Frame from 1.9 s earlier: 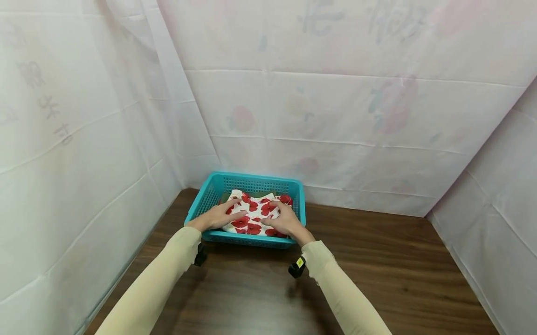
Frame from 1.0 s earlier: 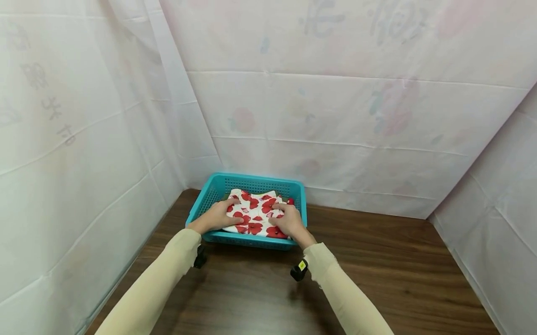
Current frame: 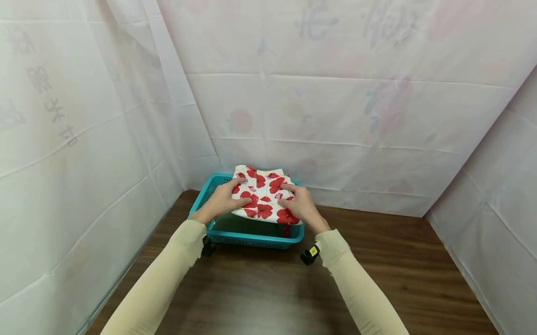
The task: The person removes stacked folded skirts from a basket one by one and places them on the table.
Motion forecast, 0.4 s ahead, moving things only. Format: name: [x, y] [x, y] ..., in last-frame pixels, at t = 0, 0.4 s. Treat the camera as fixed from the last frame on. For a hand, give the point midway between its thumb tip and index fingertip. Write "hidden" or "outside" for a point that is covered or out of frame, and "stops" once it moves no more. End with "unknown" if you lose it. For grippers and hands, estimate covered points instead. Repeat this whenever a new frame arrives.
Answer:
white skirt with red flowers: [263, 195] [277, 191]
left hand: [241, 191] [253, 188]
right hand: [272, 193] [287, 187]

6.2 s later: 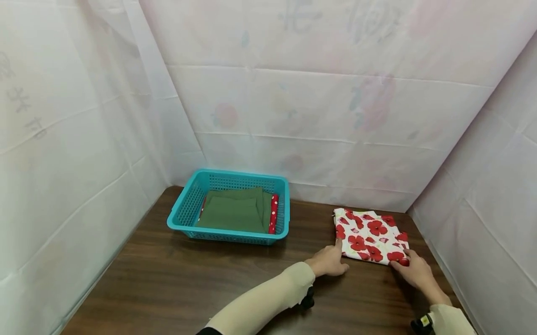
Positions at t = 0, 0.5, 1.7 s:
left hand: [338, 252] [336, 248] [303, 234]
right hand: [394, 257] [390, 246] [356, 227]

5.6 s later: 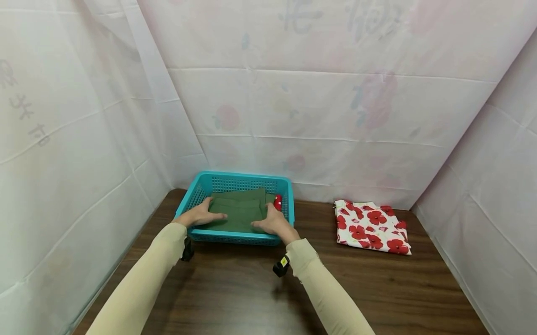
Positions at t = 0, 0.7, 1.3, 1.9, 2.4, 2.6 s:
olive green folded skirt: [239, 211] [239, 214] [240, 212] [243, 201] [254, 201] [268, 206]
left hand: [211, 207] [220, 215] [220, 211] [221, 196] [233, 189] [244, 197]
right hand: [251, 214] [248, 218] [250, 212] [251, 199] [268, 194] [281, 199]

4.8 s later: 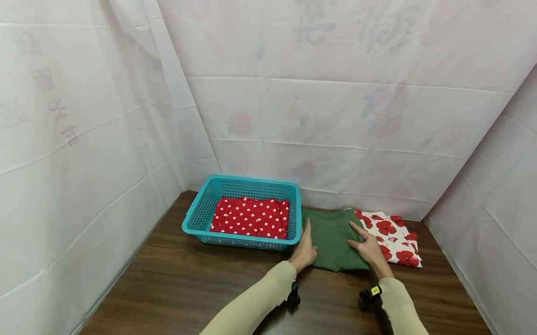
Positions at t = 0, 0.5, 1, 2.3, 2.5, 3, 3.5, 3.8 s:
left hand: [306, 233] [306, 235] [311, 238] [311, 240] [311, 239] [310, 235] [319, 232] [338, 229]
right hand: [342, 231] [339, 233] [338, 233] [329, 242] [328, 241] [328, 237] [336, 231] [354, 220]

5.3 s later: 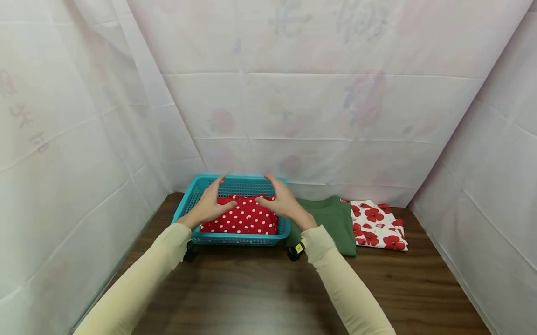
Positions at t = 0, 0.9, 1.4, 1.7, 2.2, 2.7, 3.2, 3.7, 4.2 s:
red skirt with white polka dots: [241, 215] [241, 214] [241, 214] [241, 214] [241, 215] [240, 215] [241, 214] [242, 201] [255, 201]
left hand: [223, 190] [213, 209] [210, 209] [213, 214] [214, 222] [215, 225] [214, 222] [212, 204] [223, 203]
right hand: [253, 188] [254, 214] [255, 217] [255, 218] [252, 222] [251, 220] [251, 214] [255, 200] [271, 200]

